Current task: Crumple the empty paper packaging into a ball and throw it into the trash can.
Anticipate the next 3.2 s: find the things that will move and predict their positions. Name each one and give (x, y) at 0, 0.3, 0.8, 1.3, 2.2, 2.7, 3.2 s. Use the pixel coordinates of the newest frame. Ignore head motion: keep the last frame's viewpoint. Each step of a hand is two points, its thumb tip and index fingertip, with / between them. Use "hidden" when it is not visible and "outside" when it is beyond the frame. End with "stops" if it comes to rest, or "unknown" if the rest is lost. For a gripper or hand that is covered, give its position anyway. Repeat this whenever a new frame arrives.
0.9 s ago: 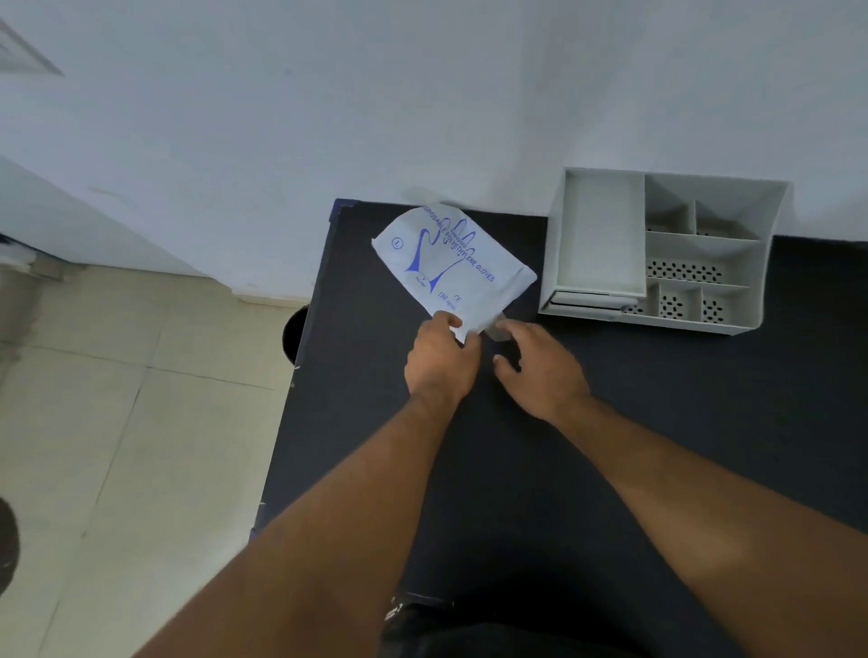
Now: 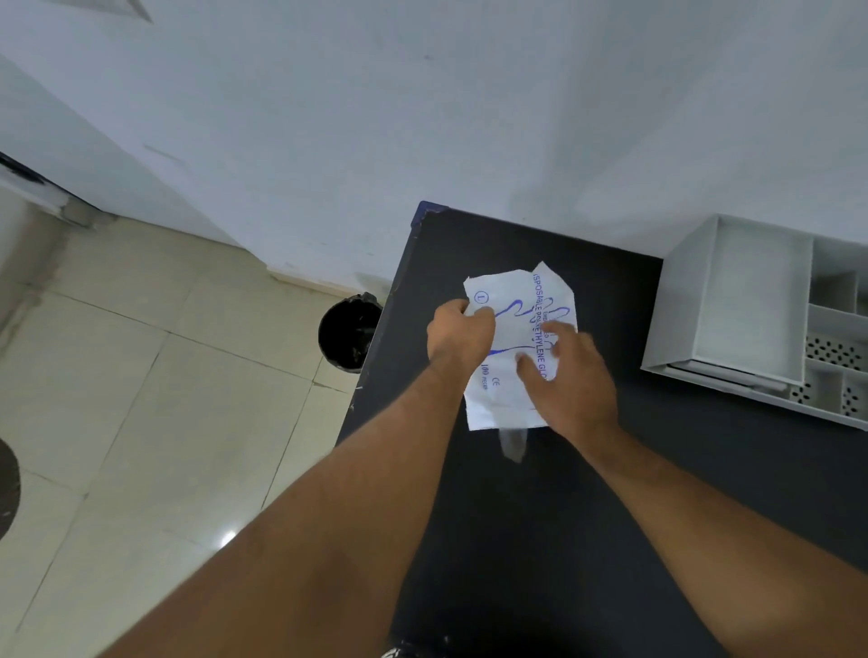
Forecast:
white paper packaging with blue print: (517, 350) (505, 353) (500, 356) (475, 527) (17, 525) (96, 376) (183, 283)
left hand: (485, 313)/(486, 319) (467, 310)/(468, 312) (452, 329)/(454, 297) (461, 458)/(513, 479) outside/(62, 500) (57, 364)/(110, 376) (176, 278)/(177, 266)
right hand: (519, 355)/(545, 322) (526, 358)/(563, 309) (563, 372)/(555, 312) (449, 517)/(446, 430) (6, 557)/outside (97, 376)/(107, 359) (163, 301)/(176, 252)

